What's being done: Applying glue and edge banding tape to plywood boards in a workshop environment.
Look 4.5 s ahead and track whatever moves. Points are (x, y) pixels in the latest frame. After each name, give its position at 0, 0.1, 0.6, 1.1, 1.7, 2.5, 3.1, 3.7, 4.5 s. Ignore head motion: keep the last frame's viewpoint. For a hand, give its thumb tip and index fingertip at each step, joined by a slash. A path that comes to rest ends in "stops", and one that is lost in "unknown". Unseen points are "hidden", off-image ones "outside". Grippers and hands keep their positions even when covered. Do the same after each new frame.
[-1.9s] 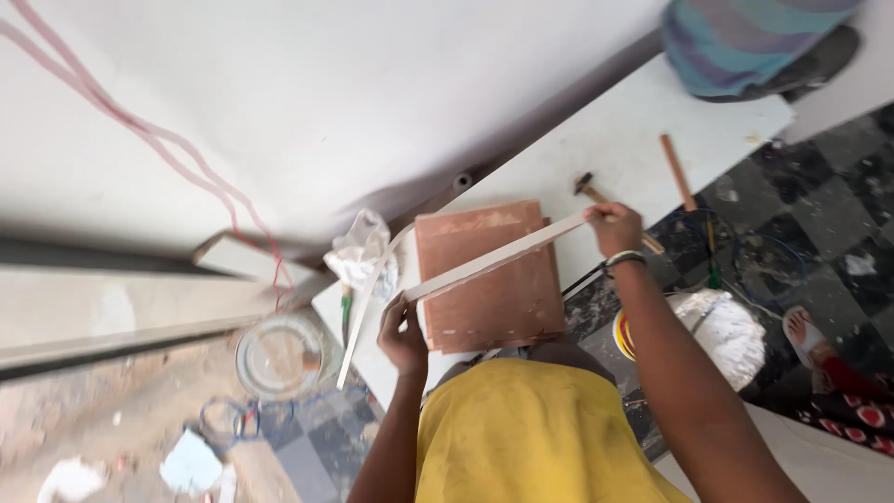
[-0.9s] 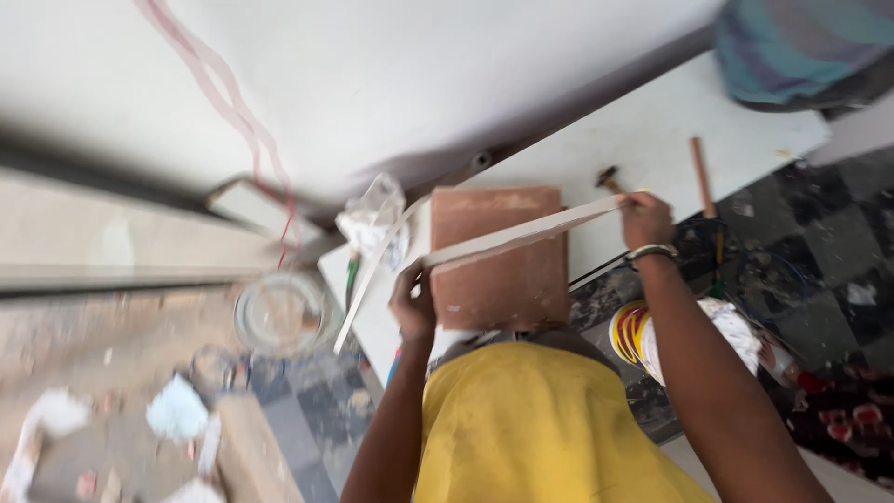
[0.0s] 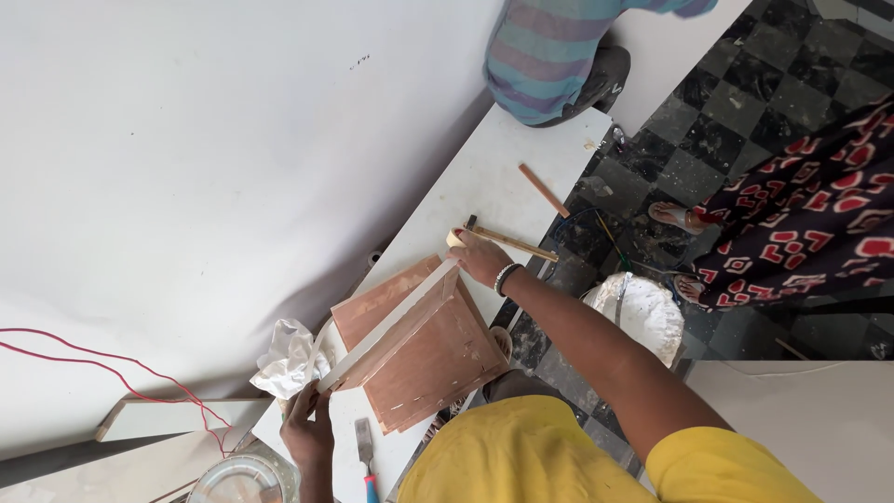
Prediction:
plywood board with white edge banding: (394, 328) (395, 328) (392, 328) (393, 326) (403, 317) (413, 301) (424, 308) stops
roll of masking tape: (455, 239) (458, 238) hidden hidden (421, 379) (392, 391) (375, 396) (372, 394) (396, 377)
left hand: (325, 392)/(313, 381) (326, 396)/(312, 385) (323, 394)/(312, 393) (326, 391)/(304, 389) (342, 382)/(326, 369) (346, 386)/(340, 364) (374, 407)/(361, 384) (377, 412)/(363, 377) (375, 394)/(340, 358)
right hand: (458, 264)/(451, 255) (457, 266)/(448, 248) (454, 256)/(458, 259) (460, 249)/(458, 247) (430, 394)/(416, 375) (397, 416)/(381, 385) (382, 413)/(373, 396) (384, 416)/(369, 394) (410, 409)/(393, 380)

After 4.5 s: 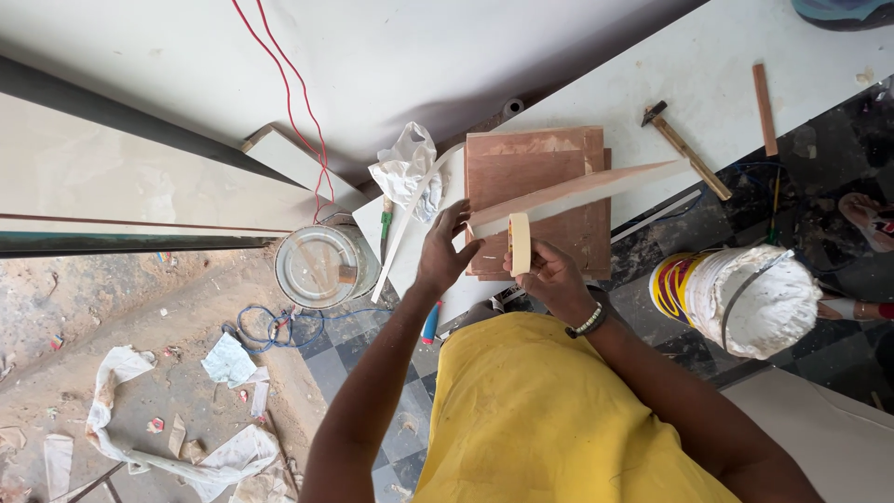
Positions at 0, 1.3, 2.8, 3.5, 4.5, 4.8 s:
plywood board with white edge banding: (573, 193) (563, 231) (619, 225) stops
roll of masking tape: (518, 243) (819, 146) (787, 179) (791, 210) (729, 208) (726, 215)
left hand: (488, 250)/(470, 202) (502, 294)/(492, 264) (737, 189)/(745, 193) (773, 219)/(777, 206) (711, 126)/(739, 174) (713, 143)/(723, 183)
right hand: (519, 277)/(513, 244) (805, 178)/(821, 138) (789, 231)/(779, 194) (745, 253)/(758, 219) (751, 255)/(723, 241) (766, 253)/(730, 234)

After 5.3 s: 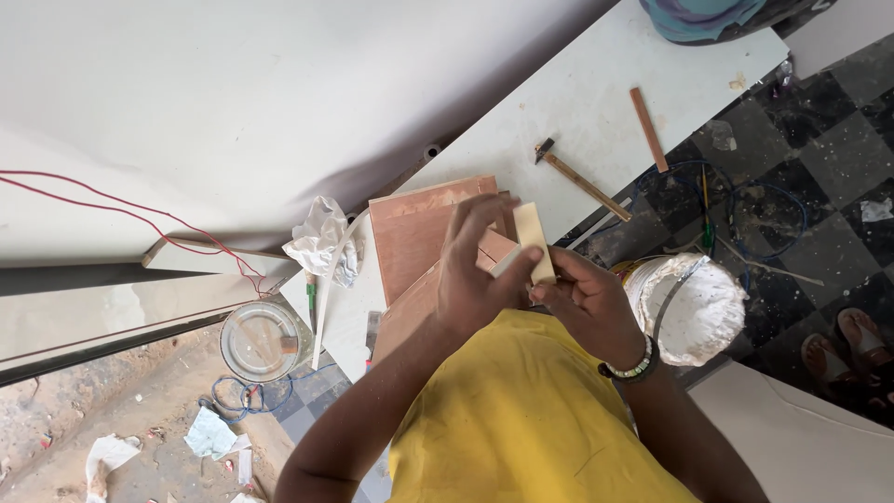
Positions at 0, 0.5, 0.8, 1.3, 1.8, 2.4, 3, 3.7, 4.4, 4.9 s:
plywood board with white edge banding: (426, 296) (426, 296) (426, 296) (481, 270) (487, 274) (477, 258) (494, 225) (468, 252) (452, 279) (456, 289)
roll of masking tape: (534, 245) (544, 254) (556, 284) (530, 277) (534, 271) (538, 264) (569, 234) (566, 228) (576, 221) (557, 233)
left hand: (535, 249)/(514, 205) (526, 244)/(525, 237) (529, 263)/(525, 256) (488, 241)/(483, 240) (502, 244)/(499, 250) (528, 236)/(514, 222) (541, 205)/(530, 188) (495, 255)/(460, 214) (407, 325)/(396, 316) (409, 333)/(397, 321)
right hand: (540, 288)/(530, 263) (551, 290)/(554, 231) (552, 291)/(545, 258) (528, 280)/(519, 276) (522, 254)/(526, 276) (529, 237)/(527, 252) (567, 213)/(554, 188) (555, 208)/(548, 180) (561, 196)/(563, 168) (549, 207)/(548, 189)

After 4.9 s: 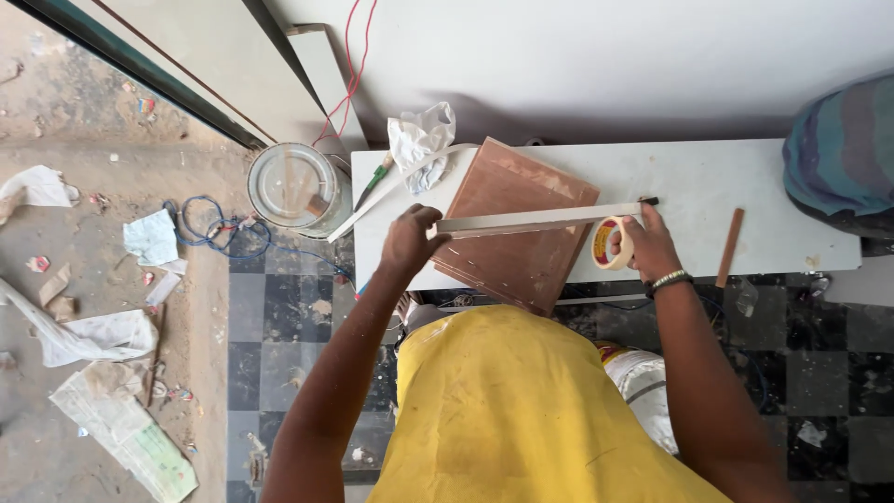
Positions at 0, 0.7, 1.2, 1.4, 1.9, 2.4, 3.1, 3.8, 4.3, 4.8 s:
plywood board with white edge banding: (538, 221) (550, 204) (552, 207) (555, 213) (553, 223) (537, 218) (509, 214) (508, 221) (515, 214) (530, 208)
roll of masking tape: (612, 243) (459, 241) (459, 256) (459, 269) (463, 277) (431, 281) (499, 250) (494, 268) (495, 255) (490, 257)
left hand: (443, 236)/(439, 219) (462, 253)/(467, 217) (463, 217)/(463, 216) (464, 205)/(459, 205) (470, 230)/(459, 208) (459, 239)/(457, 221) (484, 222)/(483, 205) (501, 200)/(496, 200) (513, 216)/(505, 209) (517, 221)/(515, 203)
right hand: (626, 217)/(628, 205) (456, 259)/(465, 228) (459, 247)/(453, 234) (460, 239)/(449, 245) (466, 248)/(458, 256) (452, 243)/(450, 252) (491, 263)/(500, 226) (498, 235)/(488, 247) (501, 229)/(487, 238) (510, 223)/(505, 233)

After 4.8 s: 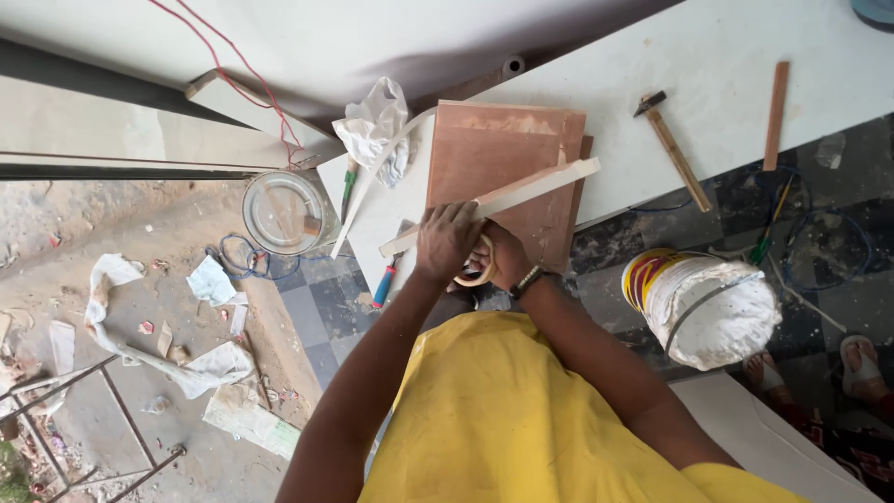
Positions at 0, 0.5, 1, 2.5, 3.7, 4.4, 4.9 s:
plywood board with white edge banding: (492, 203) (477, 210) (541, 214) (578, 197) (566, 196) (567, 184) (577, 185)
roll of masking tape: (474, 261) (572, 308) (617, 317) (698, 182) (682, 231) (698, 213) (709, 210)
left hand: (482, 221)/(474, 203) (469, 220)/(457, 210) (505, 199)/(481, 191) (436, 178)/(477, 160) (455, 196)/(463, 181) (485, 194)/(490, 189) (501, 216)/(490, 183)
right hand: (483, 218)/(479, 232) (581, 277)/(570, 273) (614, 284)/(611, 274) (665, 208)/(663, 186) (701, 195)/(701, 197) (730, 172)/(727, 183) (735, 171)/(732, 176)

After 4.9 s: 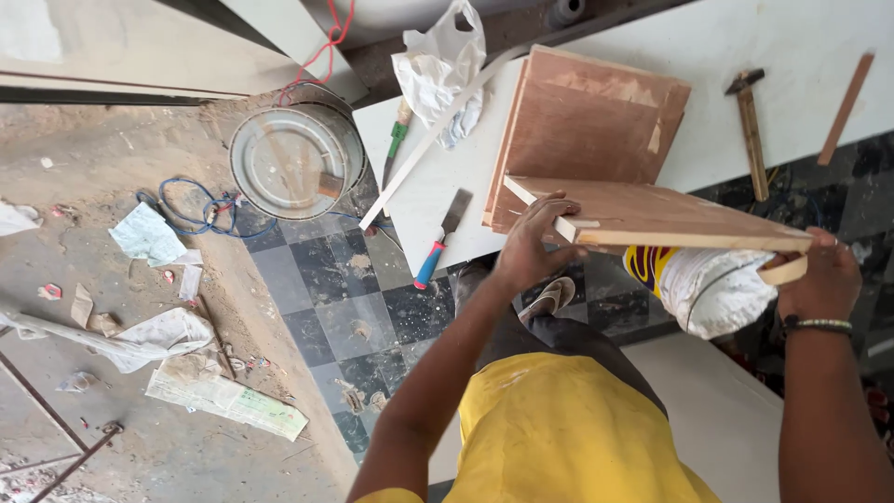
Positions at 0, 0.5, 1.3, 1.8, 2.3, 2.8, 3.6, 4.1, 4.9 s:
plywood board with white edge banding: (657, 217) (601, 266) (292, 408) (361, 276) (498, 286) (545, 288) (527, 278) (510, 305) (80, 497)
roll of masking tape: (784, 268) (741, 256) (582, 156) (592, 191) (592, 191) (592, 191) (592, 191) (592, 191) hidden
chisel with blue and red handle: (441, 240) (441, 240) (441, 240) (455, 236) (741, 439) outside (699, 222) (621, 213) hidden
left hand: (580, 250)/(574, 208) (523, 317)/(531, 287) (257, 449)/(223, 448) (313, 361)/(295, 346) (496, 309)/(504, 286) (594, 329)/(612, 296) (617, 332)/(623, 318) (497, 326)/(501, 311) (89, 493)/(90, 488)
right hand: (823, 233)/(808, 232) (758, 230)/(749, 222) (570, 173)/(592, 149) (430, 235)/(454, 235) (660, 370)/(653, 354) (684, 407)/(679, 355) (618, 212)/(626, 184) (628, 202)/(629, 190) (91, 502)/(58, 502)

